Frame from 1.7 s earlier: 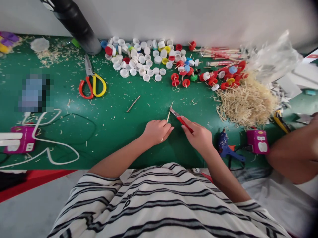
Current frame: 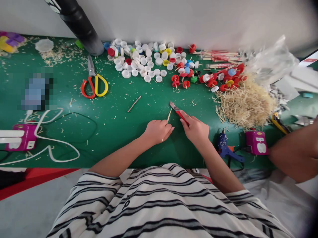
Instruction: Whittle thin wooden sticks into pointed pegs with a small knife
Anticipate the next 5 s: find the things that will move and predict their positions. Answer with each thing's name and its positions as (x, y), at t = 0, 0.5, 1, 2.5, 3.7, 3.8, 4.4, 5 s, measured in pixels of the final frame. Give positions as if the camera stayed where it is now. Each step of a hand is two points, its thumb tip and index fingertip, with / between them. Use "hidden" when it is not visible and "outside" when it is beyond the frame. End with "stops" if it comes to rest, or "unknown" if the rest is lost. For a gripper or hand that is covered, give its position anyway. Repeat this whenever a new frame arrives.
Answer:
red utility knife: (181, 116) (185, 120) (183, 121) (183, 122) (196, 138) (195, 137) (184, 124) (182, 124)
right hand: (182, 120)/(182, 111) (185, 125)/(186, 117) (184, 125)/(184, 116) (184, 126)/(182, 119) (199, 141)/(195, 137) (199, 142)/(195, 136) (184, 128)/(182, 121) (182, 128)/(180, 121)

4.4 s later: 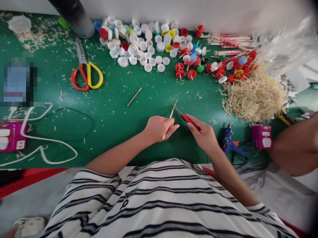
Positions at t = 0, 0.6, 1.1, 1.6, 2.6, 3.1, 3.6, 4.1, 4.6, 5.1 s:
thin pale wooden stick: (170, 118) (168, 116) (170, 119) (171, 119) (171, 120) (171, 120) (171, 122) (173, 125) stops
red utility knife: (188, 119) (186, 119) (186, 120) (187, 120) (180, 113) (180, 112) (185, 118) (193, 113) (189, 127) (187, 122)
left hand: (177, 126)/(168, 129) (178, 129)/(167, 127) (176, 128)/(170, 126) (176, 128)/(170, 128) (176, 127)/(170, 127) (176, 127)/(170, 127) (174, 130)/(168, 131) (176, 135)/(170, 135) (180, 140)/(170, 134) (182, 140)/(170, 133)
right hand: (188, 123)/(186, 116) (187, 123)/(184, 115) (187, 125)/(185, 116) (188, 124)/(186, 117) (185, 119)/(184, 111) (184, 118)/(183, 109) (189, 123)/(187, 114) (195, 118)/(195, 109) (192, 132)/(189, 124) (191, 127)/(189, 118)

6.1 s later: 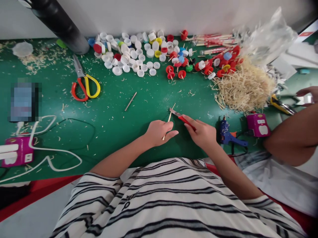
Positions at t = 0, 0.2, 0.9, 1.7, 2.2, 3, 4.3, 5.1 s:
thin pale wooden stick: (169, 121) (167, 121) (139, 110) (153, 114) (155, 116) (165, 118) (165, 120) (163, 115)
red utility knife: (183, 119) (181, 120) (179, 120) (185, 118) (201, 107) (193, 117) (181, 120) (176, 113)
left hand: (178, 132)/(167, 133) (173, 126)/(163, 133) (127, 94)/(131, 118) (149, 104)/(147, 120) (156, 111)/(152, 123) (172, 144)/(171, 127) (165, 121)/(159, 128) (164, 118)/(159, 124)
right hand: (186, 124)/(185, 116) (185, 124)/(183, 116) (184, 126)/(182, 117) (188, 121)/(187, 113) (202, 113)/(204, 104) (197, 120)/(195, 115) (185, 126)/(176, 116) (180, 120)/(169, 109)

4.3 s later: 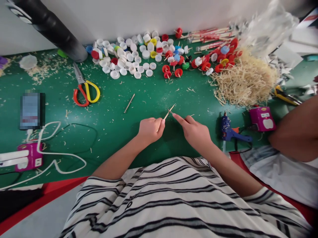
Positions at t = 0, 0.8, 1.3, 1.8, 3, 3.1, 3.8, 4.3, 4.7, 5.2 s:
thin pale wooden stick: (164, 119) (162, 115) (156, 105) (165, 95) (164, 97) (164, 97) (162, 102) (166, 98) (166, 95) (165, 95)
red utility knife: (180, 118) (175, 112) (173, 113) (176, 116) (173, 121) (174, 122) (172, 122) (173, 117) (177, 112) (176, 114)
left hand: (163, 121)/(159, 128) (163, 117)/(158, 124) (164, 95)/(158, 107) (174, 75)/(169, 98) (167, 82)/(166, 99) (166, 81)/(166, 99) (163, 78)/(164, 97) (181, 73)/(170, 95) (179, 68)/(170, 92) (178, 69)/(169, 92)
right hand: (185, 125)/(175, 115) (179, 119)/(167, 109) (179, 117)/(169, 108) (177, 119)/(170, 109) (180, 129)/(173, 117) (180, 130)/(173, 118) (178, 130)/(172, 117) (180, 120)/(168, 111) (181, 115)/(170, 108) (179, 117)/(171, 108)

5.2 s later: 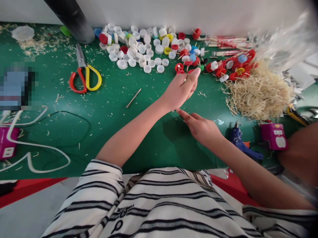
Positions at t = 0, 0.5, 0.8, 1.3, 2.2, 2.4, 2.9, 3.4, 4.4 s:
thin pale wooden stick: (181, 93) (182, 96) (175, 94) (179, 99) (178, 95) (179, 91) (181, 97) (183, 98) (179, 90)
red utility knife: (184, 118) (181, 120) (180, 121) (185, 123) (184, 115) (181, 119) (185, 117) (184, 119) (188, 126)
left hand: (205, 62)/(185, 90) (209, 69)/(187, 94) (199, 60)/(179, 86) (211, 64)/(187, 94) (198, 60)/(187, 90) (195, 61)/(187, 88) (207, 68)/(190, 91) (211, 74)/(191, 97) (190, 53)/(188, 86)
right hand: (187, 121)/(178, 110) (186, 126)/(180, 113) (186, 129)/(179, 116) (189, 128)/(182, 115) (188, 123)/(181, 110) (187, 125)/(180, 115) (189, 124)/(182, 112) (189, 124)/(181, 112) (194, 133)/(187, 120)

